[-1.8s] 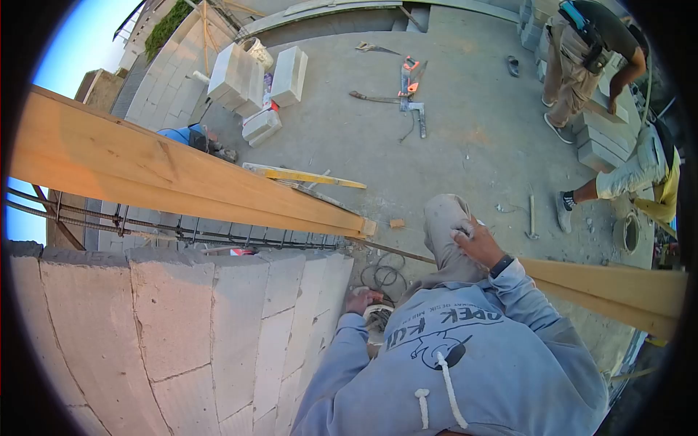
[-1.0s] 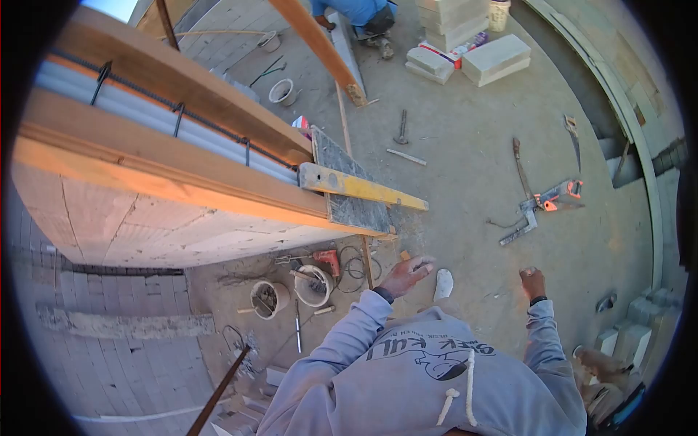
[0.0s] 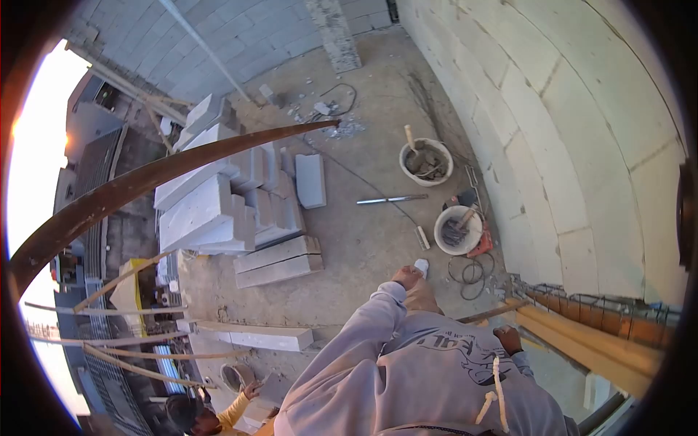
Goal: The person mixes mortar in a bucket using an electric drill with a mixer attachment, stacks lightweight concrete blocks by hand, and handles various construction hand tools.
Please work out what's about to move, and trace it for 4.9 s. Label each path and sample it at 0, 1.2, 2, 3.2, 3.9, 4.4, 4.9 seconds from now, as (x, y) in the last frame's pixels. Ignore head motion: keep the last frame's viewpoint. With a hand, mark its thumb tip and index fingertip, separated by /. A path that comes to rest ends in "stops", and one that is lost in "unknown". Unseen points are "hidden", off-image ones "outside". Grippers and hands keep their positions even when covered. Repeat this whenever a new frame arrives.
white and yellow water bucket: hidden (195, 244) (195, 244) (195, 244) (191, 243) (171, 249) (162, 275)
left hand: (421, 273)/(420, 275) (318, 286)/(323, 283) (234, 337)/(238, 337) (167, 314)/(170, 315) (151, 279)/(154, 281) (148, 244)/(148, 245) (160, 241)/(162, 242)
right hand: (498, 330)/(501, 333) (311, 209)/(314, 201) (223, 298)/(227, 291) (167, 262)/(171, 262) (170, 245)/(177, 246) (149, 248)/(154, 251) (136, 270)/(141, 276)

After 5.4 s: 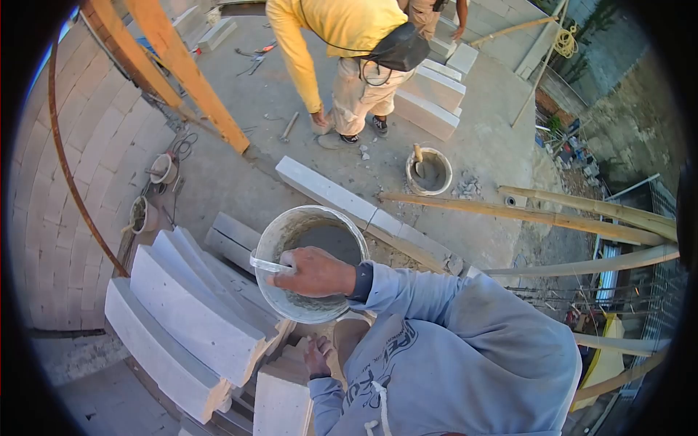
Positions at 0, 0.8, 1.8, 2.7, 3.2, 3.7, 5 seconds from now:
white and yellow water bucket: (312, 262) (237, 167) (161, 160) (134, 209) (134, 218) stops
left hand: (310, 339)/(315, 336) (222, 210)/(226, 204) (140, 180)/(145, 178) (121, 209)/(124, 207) (118, 218)/(122, 217) (121, 213)/(122, 215) (117, 211)/(118, 211)
right hand: (275, 280)/(293, 273) (170, 116)/(184, 122) (122, 130)/(127, 130) (105, 194)/(108, 193) (106, 208)/(108, 209) stops

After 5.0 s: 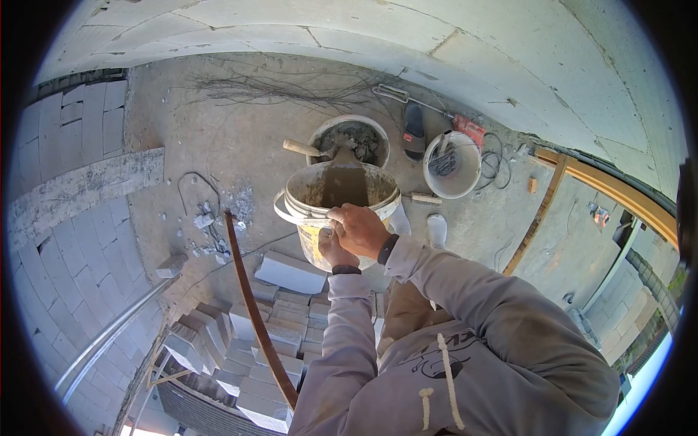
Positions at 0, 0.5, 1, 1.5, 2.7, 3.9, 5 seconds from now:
white and yellow water bucket: (340, 205) (340, 204) (341, 203) (341, 204) (369, 217) (450, 270) (446, 278)
left hand: (334, 222)/(338, 231) (336, 220)/(338, 227) (338, 220)/(340, 227) (340, 220)/(341, 219) (351, 271)/(356, 274) (413, 261)/(404, 263) (432, 172)/(420, 164)
right hand: (336, 225)/(334, 220) (340, 223)/(337, 219) (341, 221)/(341, 221) (341, 221)/(343, 221) (399, 281)/(402, 271) (467, 311)/(469, 309) (473, 150)/(472, 148)

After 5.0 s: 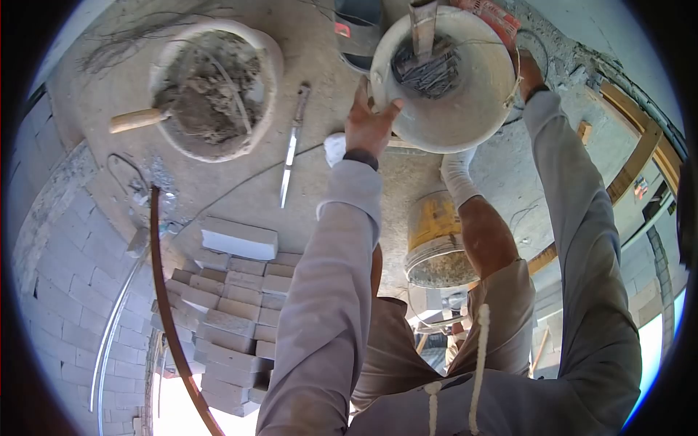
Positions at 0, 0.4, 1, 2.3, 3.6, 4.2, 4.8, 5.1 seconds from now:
red electric drill with mixer paddle: (489, 15) (492, 7) (645, 259) (582, 249) (617, 350) hidden (96, 322) (66, 333)
white bucket of nails: (442, 80) (428, 100) (427, 140) (498, 33) stops
black slide sandal: (358, 33) (358, 33) (358, 33) (364, 8) hidden (463, 120) stops
trowel with wooden handle: (147, 118) (147, 118) (147, 118) (147, 118) (147, 118) (147, 118) (162, 125) (189, 173)
left hand: (398, 100)/(372, 81) (379, 129)/(374, 114) (378, 179)/(371, 160) (382, 44)/(379, 49) (502, 197)/(499, 187) (238, 170)/(234, 169) (131, 131)/(126, 116) (175, 196)/(173, 179)
right hand: (497, 56)/(494, 51) (519, 55)/(522, 56) (613, 334)/(615, 326) (569, 334)/(580, 303) (591, 407)/(605, 382) unknown

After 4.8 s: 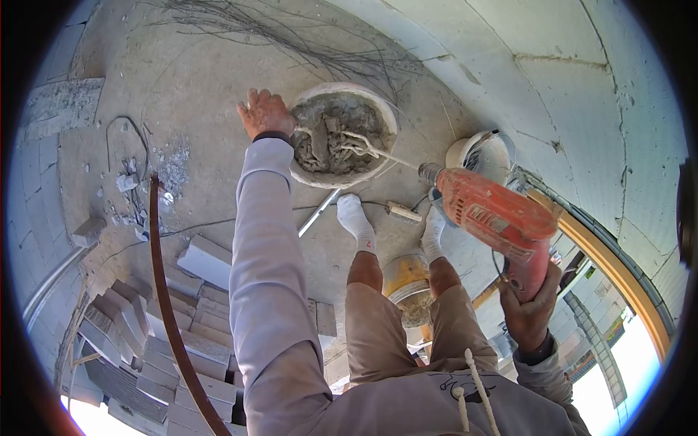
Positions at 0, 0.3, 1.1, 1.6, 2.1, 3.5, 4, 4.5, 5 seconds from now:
red electric drill with mixer paddle: (485, 207) (455, 212) (356, 207) (353, 195) (370, 178) (394, 206) (395, 210) (414, 215) (436, 203)
trowel with wooden handle: (302, 132) (313, 181) (300, 250) (242, 295) (241, 287) (234, 284) stops
left hand: (281, 117)/(276, 100) (303, 192)/(288, 178) (305, 271)/(295, 278) (268, 306)/(267, 315) (266, 292)/(262, 303) (368, 176)/(375, 170) (369, 183)/(375, 177) (386, 183)/(391, 178) (398, 166)/(404, 161)
right hand: (508, 283)/(537, 261) (471, 281)/(482, 241) (399, 246)/(402, 209) (389, 225)/(380, 192) (402, 225)/(393, 197) (436, 227)/(421, 196) (435, 226)/(418, 198) (451, 248)/(439, 213) (480, 230)/(463, 194)

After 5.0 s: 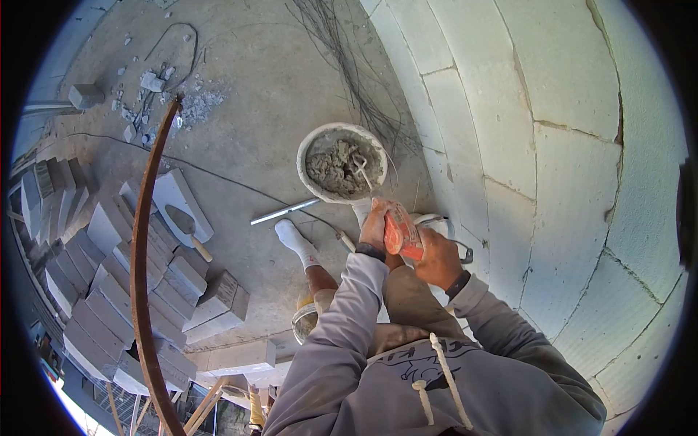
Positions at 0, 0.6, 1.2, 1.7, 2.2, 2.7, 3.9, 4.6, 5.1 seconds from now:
red electric drill with mixer paddle: (400, 230) (387, 204) (385, 207) (386, 207) (411, 213) (416, 204) (393, 201) (375, 182) (381, 170)
left hand: (388, 202)/(392, 201) (378, 179)/(382, 179) (375, 179)/(381, 181) (377, 182)/(381, 182) (398, 190)/(397, 187) (399, 187)/(399, 183) (371, 179)/(379, 177) (358, 159)/(363, 159) (362, 148)/(367, 148)
right hand: (419, 253)/(419, 229) (410, 225)/(409, 204) (402, 230)/(405, 209) (407, 229)/(406, 209) (424, 233)/(425, 209) (435, 216)/(429, 193) (421, 213)/(412, 192) (406, 195)/(399, 176) (409, 179)/(406, 164)

